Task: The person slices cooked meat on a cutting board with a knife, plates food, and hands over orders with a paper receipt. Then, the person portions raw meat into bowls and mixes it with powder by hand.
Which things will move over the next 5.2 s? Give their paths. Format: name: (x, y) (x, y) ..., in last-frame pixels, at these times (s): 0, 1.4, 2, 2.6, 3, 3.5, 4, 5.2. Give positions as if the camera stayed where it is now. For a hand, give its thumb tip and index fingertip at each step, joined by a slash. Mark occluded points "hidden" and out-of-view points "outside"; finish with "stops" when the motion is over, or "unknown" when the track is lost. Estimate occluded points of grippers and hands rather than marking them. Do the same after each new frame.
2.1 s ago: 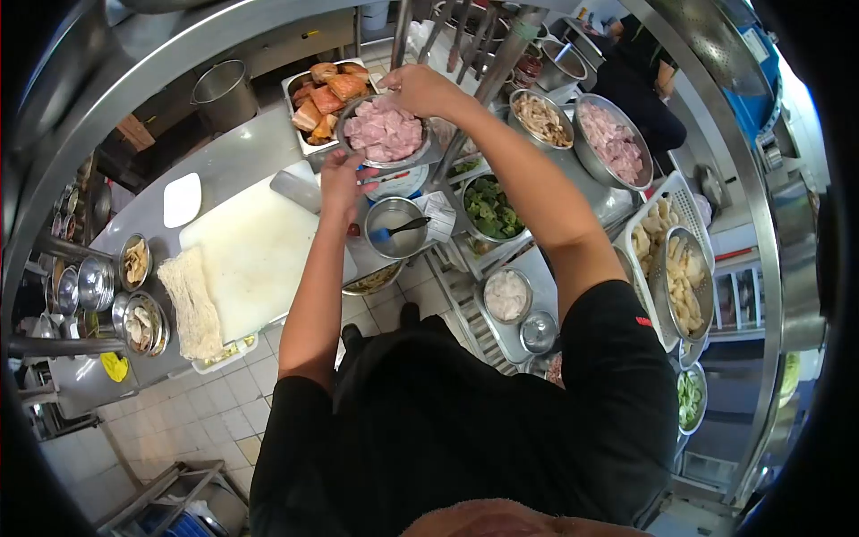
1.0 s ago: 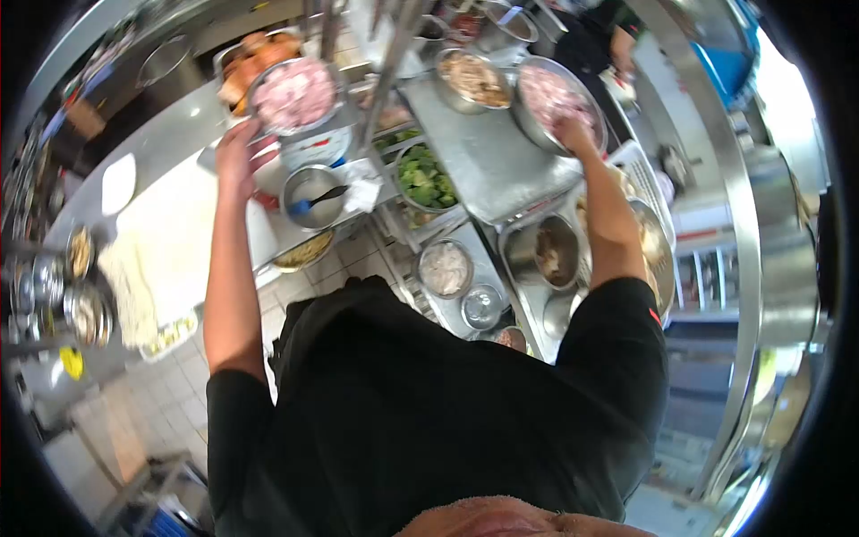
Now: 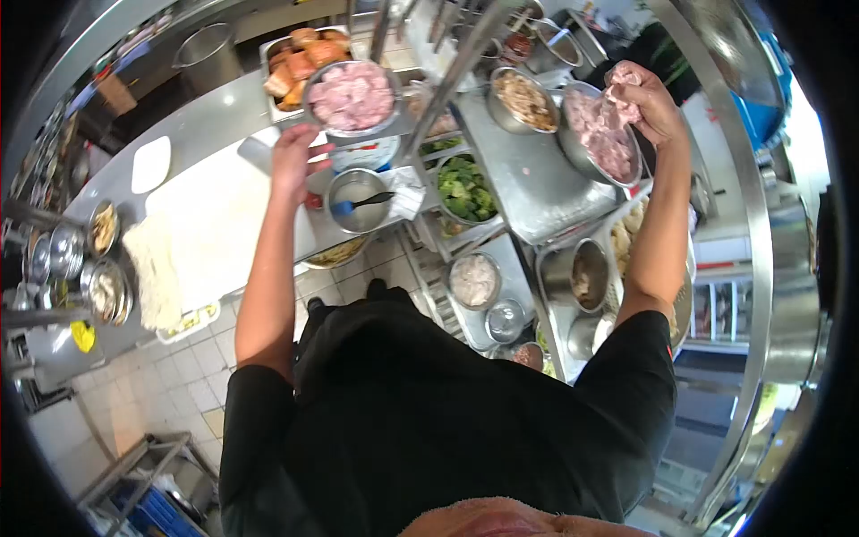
handful of raw meat pieces: (619, 99) (354, 59) (350, 69) hidden hidden hidden hidden hidden
handful of raw meat pieces: hidden hidden hidden hidden hidden (594, 132) (602, 127) (352, 79)
left hand: (315, 128)/(314, 127) (314, 124)/(299, 113) (310, 115)/(304, 111) (313, 106)/(311, 111) (316, 106)/(313, 112) stops
right hand: (614, 91)/(609, 77) (351, 60)/(354, 54) (351, 63)/(345, 58) (578, 98)/(575, 97) (568, 111)/(570, 99) (588, 127)/(596, 122) (594, 117)/(598, 116) (356, 87)/(348, 66)

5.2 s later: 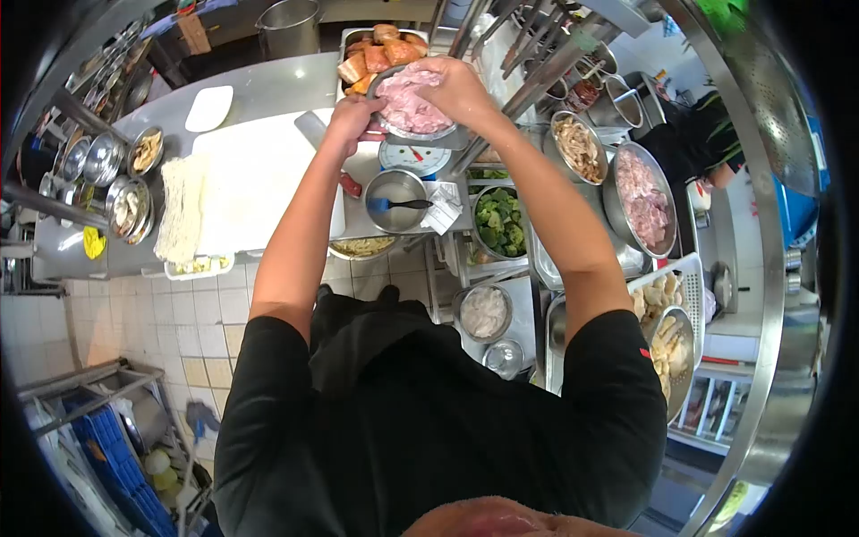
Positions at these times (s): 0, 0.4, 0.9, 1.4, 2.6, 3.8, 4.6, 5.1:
small steel bowl of raw meat: (413, 103) (410, 105) (410, 108) (384, 113) (225, 311) (202, 347) (215, 340) (237, 303)
handful of raw meat pieces: (421, 82) (420, 100) hidden hidden hidden hidden hidden hidden
left hand: (386, 100)/(380, 108) (385, 103)/(384, 105) (390, 107)/(388, 109) (353, 119)/(354, 122) (222, 332)/(219, 336) (207, 363)/(207, 369) (220, 359)/(217, 361) (240, 323)/(235, 325)
right hand: (423, 90)/(421, 69) (433, 119)/(424, 88) (471, 171)/(484, 148) (427, 228)/(431, 212) (292, 222)/(294, 215) (198, 358)/(183, 350) (215, 358)/(201, 348) (250, 258)/(247, 254)

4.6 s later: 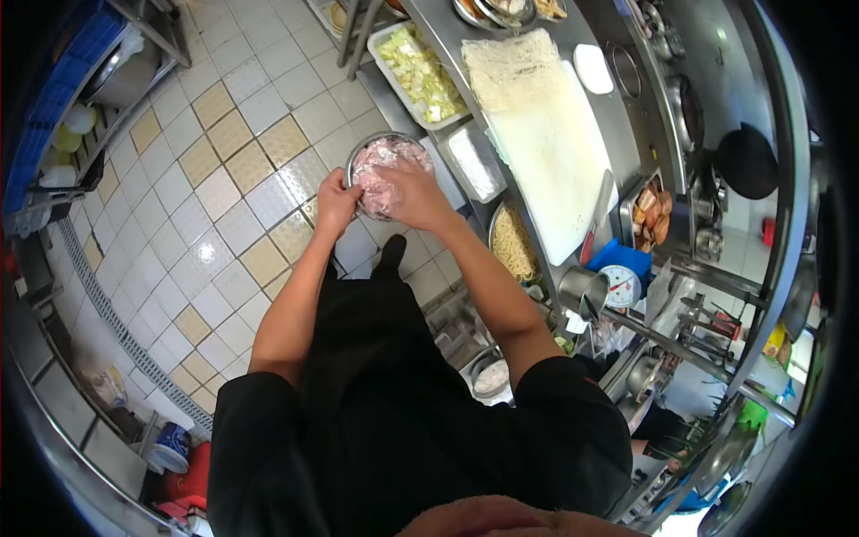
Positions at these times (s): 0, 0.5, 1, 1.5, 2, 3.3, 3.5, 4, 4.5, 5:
small steel bowl of raw meat: (389, 175) (422, 170) (393, 171) (355, 164) (306, 145) outside outside outside outside hidden
left hand: (361, 189)/(356, 187) (396, 182)/(393, 178) (368, 181)/(364, 179) (330, 179)/(325, 176) (279, 167)/(277, 165) outside outside outside outside unknown
right hand: (386, 196)/(387, 167) (466, 160)/(465, 152) (462, 148)/(466, 140) (451, 160)/(445, 150) (319, 176)/(324, 142) outside outside outside unknown

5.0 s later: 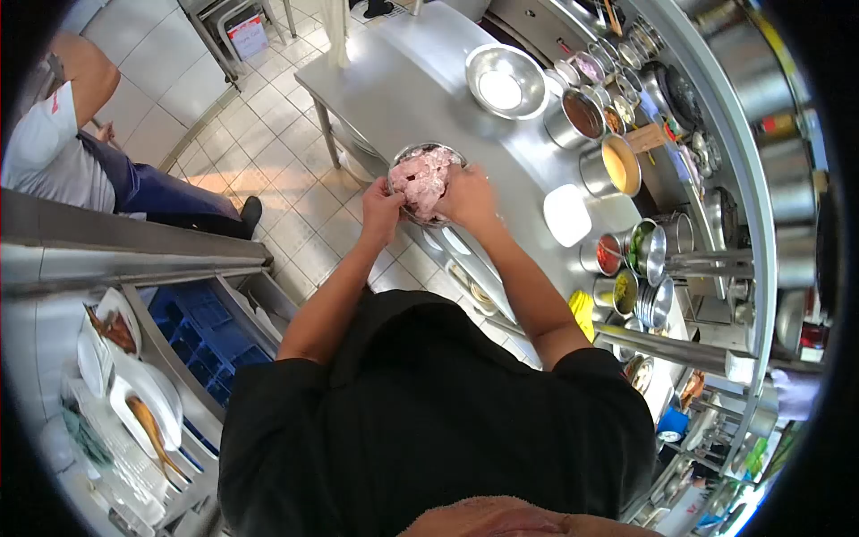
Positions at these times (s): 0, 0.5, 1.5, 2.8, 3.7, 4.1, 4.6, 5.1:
small steel bowl of raw meat: (429, 184) (309, 55) outside outside outside outside outside outside
left hand: (403, 196)/(403, 183) (313, 94)/(315, 84) (234, 17)/(237, 12) outside outside outside outside outside
right hand: (441, 198)/(456, 180) (347, 67)/(352, 57) (254, 10)/(260, 2) outside outside outside outside (228, 39)/(226, 42)

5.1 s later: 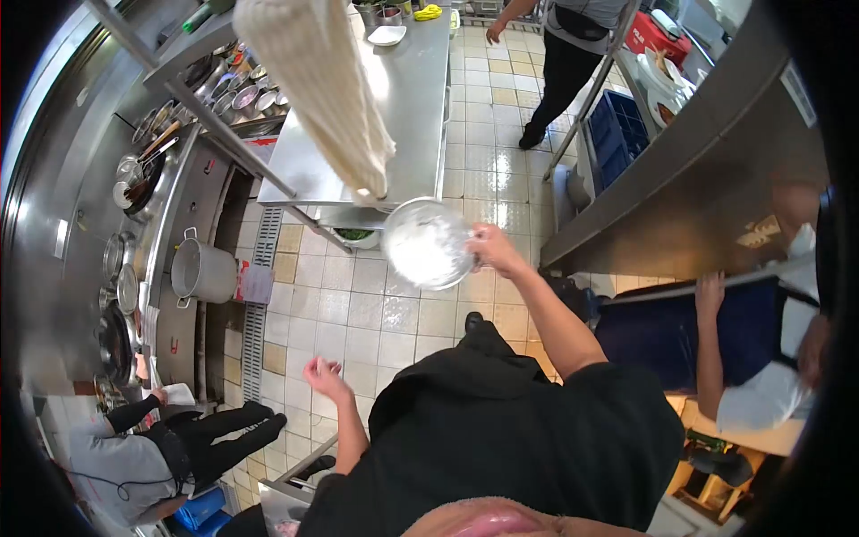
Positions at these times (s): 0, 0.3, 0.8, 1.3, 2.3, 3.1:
steel bowl with white powder: (428, 243) (533, 144) (552, 71) (537, 14) outside outside
left hand: (322, 358)/(318, 358) (434, 221)/(427, 214) (484, 85)/(484, 84) (515, 21)/(513, 25) outside outside
right hand: (466, 245)/(470, 247) (553, 172)/(552, 173) (570, 102)/(572, 102) (550, 39)/(553, 40) (629, 40)/(626, 41) (631, 55)/(628, 52)

